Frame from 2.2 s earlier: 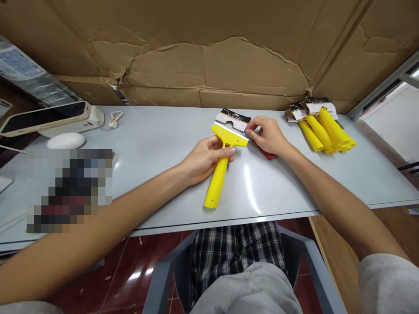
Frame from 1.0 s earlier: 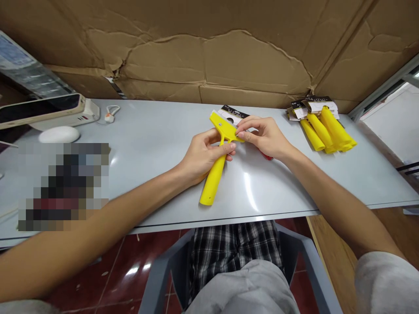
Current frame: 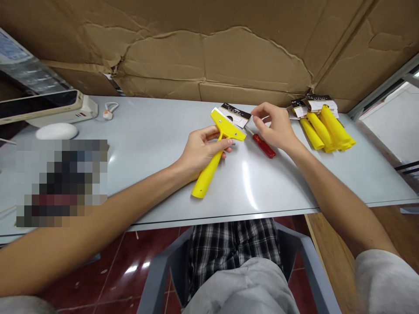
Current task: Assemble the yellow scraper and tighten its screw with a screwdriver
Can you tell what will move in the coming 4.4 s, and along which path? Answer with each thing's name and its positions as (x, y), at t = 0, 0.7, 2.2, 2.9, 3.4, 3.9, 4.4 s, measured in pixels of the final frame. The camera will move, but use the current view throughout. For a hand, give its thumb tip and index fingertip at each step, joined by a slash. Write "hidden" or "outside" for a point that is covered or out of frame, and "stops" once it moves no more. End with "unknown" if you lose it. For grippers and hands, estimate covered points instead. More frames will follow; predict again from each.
yellow scraper: (217, 154) (213, 149) (212, 146) (215, 147) (218, 146) (219, 150) (221, 151)
left hand: (241, 143)/(234, 136) (233, 137)/(227, 131) (226, 143)/(226, 125) (227, 148)/(235, 139) (230, 134)/(226, 123) (235, 137)/(230, 128) (235, 138)/(230, 130)
right hand: (247, 120)/(251, 118) (248, 137)/(244, 139) (238, 121)/(243, 128) (237, 120)/(245, 126) (241, 122)/(241, 125) (238, 125)/(240, 129) (236, 125)/(240, 129)

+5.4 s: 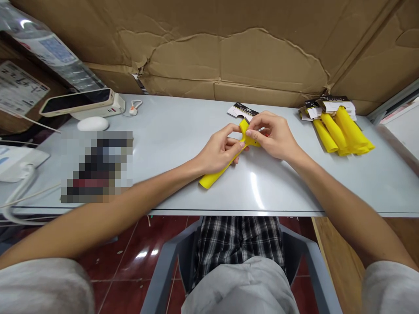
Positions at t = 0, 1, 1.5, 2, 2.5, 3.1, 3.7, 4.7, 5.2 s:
yellow scraper: (230, 156) (232, 151) (229, 146) stops
red-handled screwdriver: (280, 149) (280, 149) (301, 104) (302, 112) (304, 109) (304, 109) (307, 112) (308, 112) (305, 107)
left hand: (249, 144)/(245, 137) (243, 138)/(242, 132) (239, 132)/(237, 126) (234, 128)/(229, 122) (235, 128)/(229, 123) (236, 129)/(229, 124) (238, 131)/(230, 126) (232, 132)/(229, 126) (236, 133)/(229, 126)
right hand: (241, 129)/(249, 133) (259, 129)/(270, 130) (289, 112)/(293, 113) (287, 108)/(303, 101) (296, 102)/(314, 99) (293, 102)/(314, 102) (305, 105)/(320, 103) (308, 100)/(323, 93) (324, 104)/(331, 68)

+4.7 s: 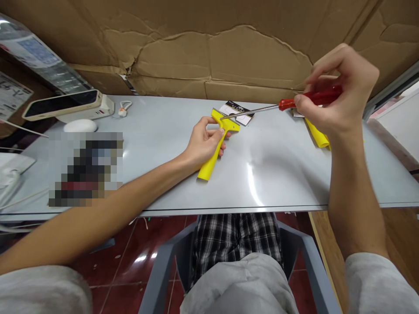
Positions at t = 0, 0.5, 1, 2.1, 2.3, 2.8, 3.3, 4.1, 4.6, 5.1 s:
red-handled screwdriver: (282, 106) (285, 98) (284, 99) (286, 97) (286, 96) (282, 98) (288, 97) (284, 95) stops
right hand: (293, 95)/(308, 87) (306, 98)/(312, 63) (301, 82)/(313, 65) (307, 64)/(322, 82) (310, 63)/(323, 83) (303, 86)/(313, 69) (319, 91)/(327, 51) (309, 97)/(319, 55) (313, 79)/(317, 61) (291, 89)/(315, 67)

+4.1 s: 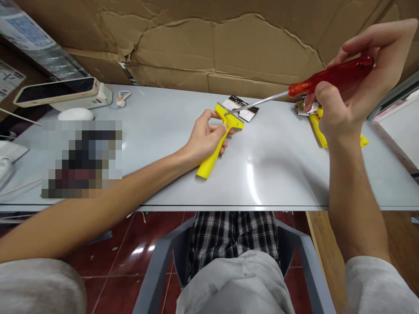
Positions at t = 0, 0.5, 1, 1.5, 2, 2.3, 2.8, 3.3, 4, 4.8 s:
right hand: (324, 92)/(336, 47) (328, 73)/(333, 54) (303, 84)/(328, 61) unknown

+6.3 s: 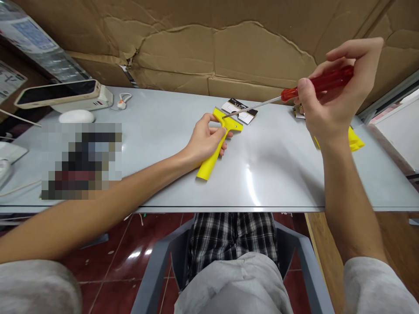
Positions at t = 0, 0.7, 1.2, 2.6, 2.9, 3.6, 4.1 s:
right hand: (299, 86)/(321, 63) (302, 78)/(325, 67) (301, 85)/(322, 65) (286, 95)/(317, 67) unknown

